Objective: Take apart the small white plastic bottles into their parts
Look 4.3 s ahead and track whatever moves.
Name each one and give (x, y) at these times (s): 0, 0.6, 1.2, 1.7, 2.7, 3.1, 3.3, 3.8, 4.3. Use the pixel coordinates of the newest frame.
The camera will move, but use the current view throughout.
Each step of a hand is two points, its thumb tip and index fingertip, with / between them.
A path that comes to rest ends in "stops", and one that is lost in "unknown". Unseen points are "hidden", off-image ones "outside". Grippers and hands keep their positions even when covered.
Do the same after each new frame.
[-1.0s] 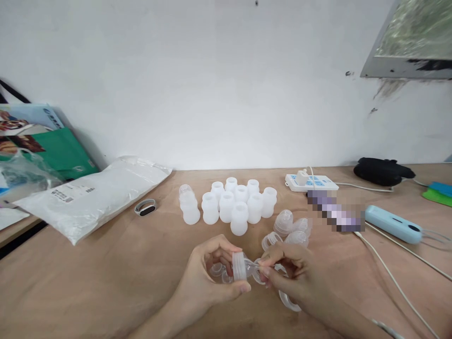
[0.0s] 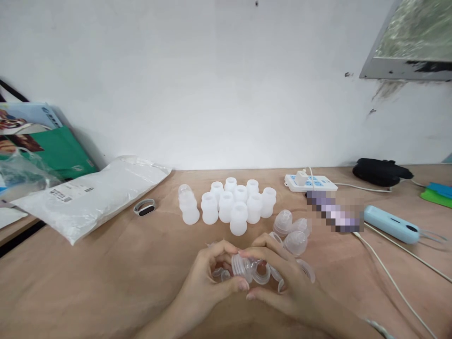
clear threaded collar ring: (239, 268) (247, 277) (250, 273) (255, 256) (253, 277) (251, 275) (253, 270) stops
clear silicone nipple: (249, 269) (258, 272) (262, 270) (267, 258) (264, 272) stops
small white plastic bottle: (210, 209) (210, 208) (211, 218) (226, 257) (238, 280) (236, 277) (237, 274) stops
left hand: (255, 287)/(244, 265) (217, 211)/(218, 198) (213, 218)/(217, 206) (235, 272)/(240, 230) (257, 312)/(256, 252) (253, 309)/(253, 251) (254, 306)/(250, 254) (253, 295)/(251, 263) (257, 288)/(250, 266)
right hand: (248, 288)/(242, 259) (250, 292)/(248, 268) (254, 286)/(251, 262) (260, 268)/(252, 252) (249, 278)/(253, 270) (252, 280)/(250, 259) (253, 287)/(249, 265) (251, 273)/(259, 274) (257, 276)/(254, 263)

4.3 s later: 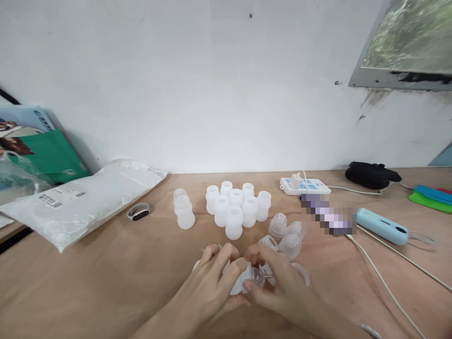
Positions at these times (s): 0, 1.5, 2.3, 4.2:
clear threaded collar ring: (249, 277) (244, 261) (244, 259) (199, 212)
clear silicone nipple: (258, 275) (255, 260) (256, 258) hidden
small white plastic bottle: (234, 280) (226, 263) (225, 265) (201, 226)
clear domed bottle cap: (278, 225) (278, 225) (258, 258) (198, 207)
left hand: (252, 293)/(245, 271) (211, 253)/(222, 252) (223, 272)/(223, 267) unknown
right hand: (252, 281)/(249, 267) (272, 231)/(275, 231) (260, 266)/(251, 252) (261, 256)/(253, 252)

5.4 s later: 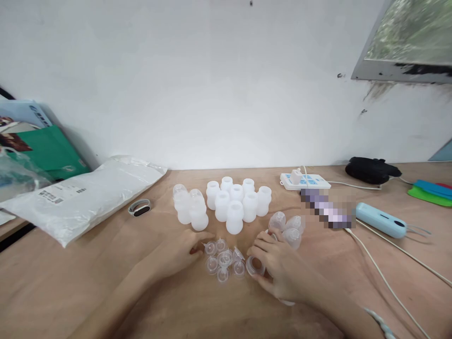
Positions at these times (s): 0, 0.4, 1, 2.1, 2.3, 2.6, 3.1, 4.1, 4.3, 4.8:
clear threaded collar ring: (256, 266) (255, 254) (246, 260) (245, 259) (243, 261) (243, 269) (241, 269) (254, 249) (257, 248) (263, 242)
clear silicone nipple: (210, 248) (216, 249) (228, 250) (242, 257) (246, 261) (249, 267) (253, 267) (270, 247) (274, 246) (282, 240)
small white plastic bottle: (234, 218) (234, 218) (234, 218) (234, 218) (234, 218) (234, 218) (234, 218) (235, 217) (232, 218) (233, 239)
right hand: (256, 270)/(254, 268) (254, 258)/(249, 251) (253, 268)/(246, 255) (261, 259)/(251, 261) (261, 261)/(251, 263) (261, 262)/(254, 268) (265, 264)/(260, 268) (254, 260)/(252, 237) (255, 259)/(254, 236) (260, 253)/(263, 228)

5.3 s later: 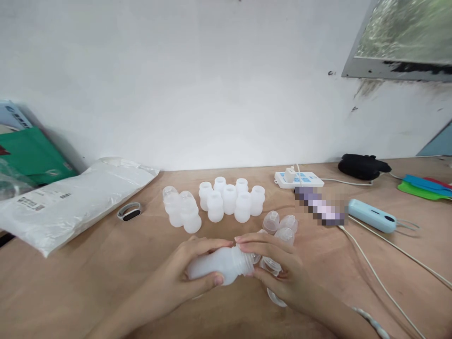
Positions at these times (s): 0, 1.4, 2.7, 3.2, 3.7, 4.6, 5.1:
clear silicone nipple: (255, 261) (257, 253) (255, 264) (254, 257) (256, 262) (254, 257) (246, 254)
small white plastic bottle: (214, 266) (215, 264) (211, 285) (214, 279) (224, 279) (225, 271) (220, 265)
left hand: (220, 276)/(228, 244) (227, 274)/(227, 248) (227, 270)/(233, 274) (229, 269)/(233, 259) (242, 298)/(238, 269) (226, 273)/(231, 252) (225, 268)/(226, 245)
right hand: (250, 266)/(238, 251) (241, 271)/(240, 243) (244, 284)/(234, 255) (241, 277)/(236, 240) (242, 274)/(238, 256) (246, 260)/(241, 248) (275, 223)/(281, 227)

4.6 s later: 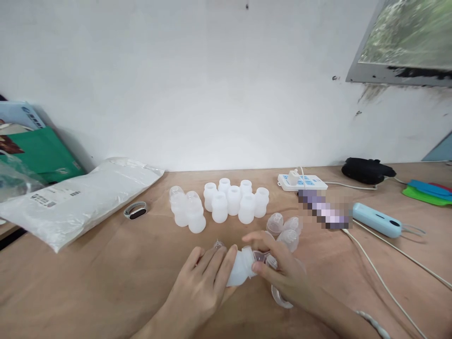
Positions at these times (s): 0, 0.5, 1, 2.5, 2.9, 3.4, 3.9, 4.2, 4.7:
clear threaded collar ring: (249, 262) (243, 255) (243, 253) (191, 207) (191, 211) stops
small white plastic bottle: (232, 269) (227, 264) (226, 262) (191, 226) stops
clear domed bottle cap: (275, 223) (275, 224) (276, 228) (191, 199) (191, 204) stops
clear threaded collar ring: hidden hidden hidden (250, 256) (250, 256) (250, 256) (251, 255) (251, 250) (256, 246)
left hand: (232, 272)/(237, 251) (232, 266)/(232, 245) (230, 262)/(234, 242) (197, 221)/(187, 212) (202, 223)/(184, 211) (199, 224)/(182, 216) (218, 244)/(226, 241) (218, 244)/(224, 248) (224, 246)/(231, 247)
right hand: (252, 259)/(246, 248) (280, 225)/(285, 228) (284, 224)/(282, 218) (267, 240)/(261, 232) (266, 241)/(260, 238) (259, 243)/(257, 249) (254, 263)/(253, 266) (254, 253)/(252, 261) (260, 230)/(252, 237)

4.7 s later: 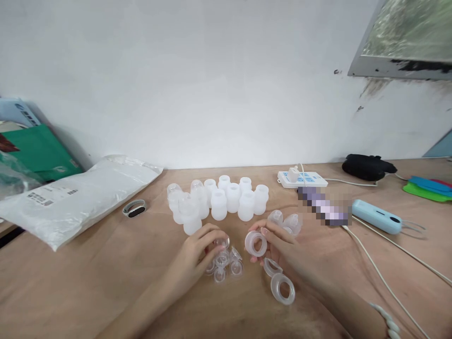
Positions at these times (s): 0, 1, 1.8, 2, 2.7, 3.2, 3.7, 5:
clear threaded collar ring: (256, 244) (245, 261) (240, 259) (239, 258) (237, 264) (237, 268) (243, 262) (251, 248)
clear silicone nipple: (222, 242) (240, 257) (239, 258) (240, 257) (244, 263) (247, 263) (252, 259) (262, 246)
small white plastic bottle: (219, 205) (219, 205) (219, 205) (219, 205) (219, 205) (219, 205) (219, 205) (224, 255)
left hand: (223, 243)/(230, 245) (245, 265)/(247, 253) (239, 255)/(240, 254) (236, 251)/(234, 245) (248, 280)/(242, 256) (245, 284)/(232, 264) (244, 259)/(243, 250) (235, 267)/(238, 240)
right hand: (260, 228)/(252, 235) (254, 249)/(250, 246) (241, 272)/(243, 250) (238, 270)/(240, 256) (254, 261)/(245, 265) (253, 258)/(252, 265) (243, 275)/(238, 249) (256, 253)/(246, 241)

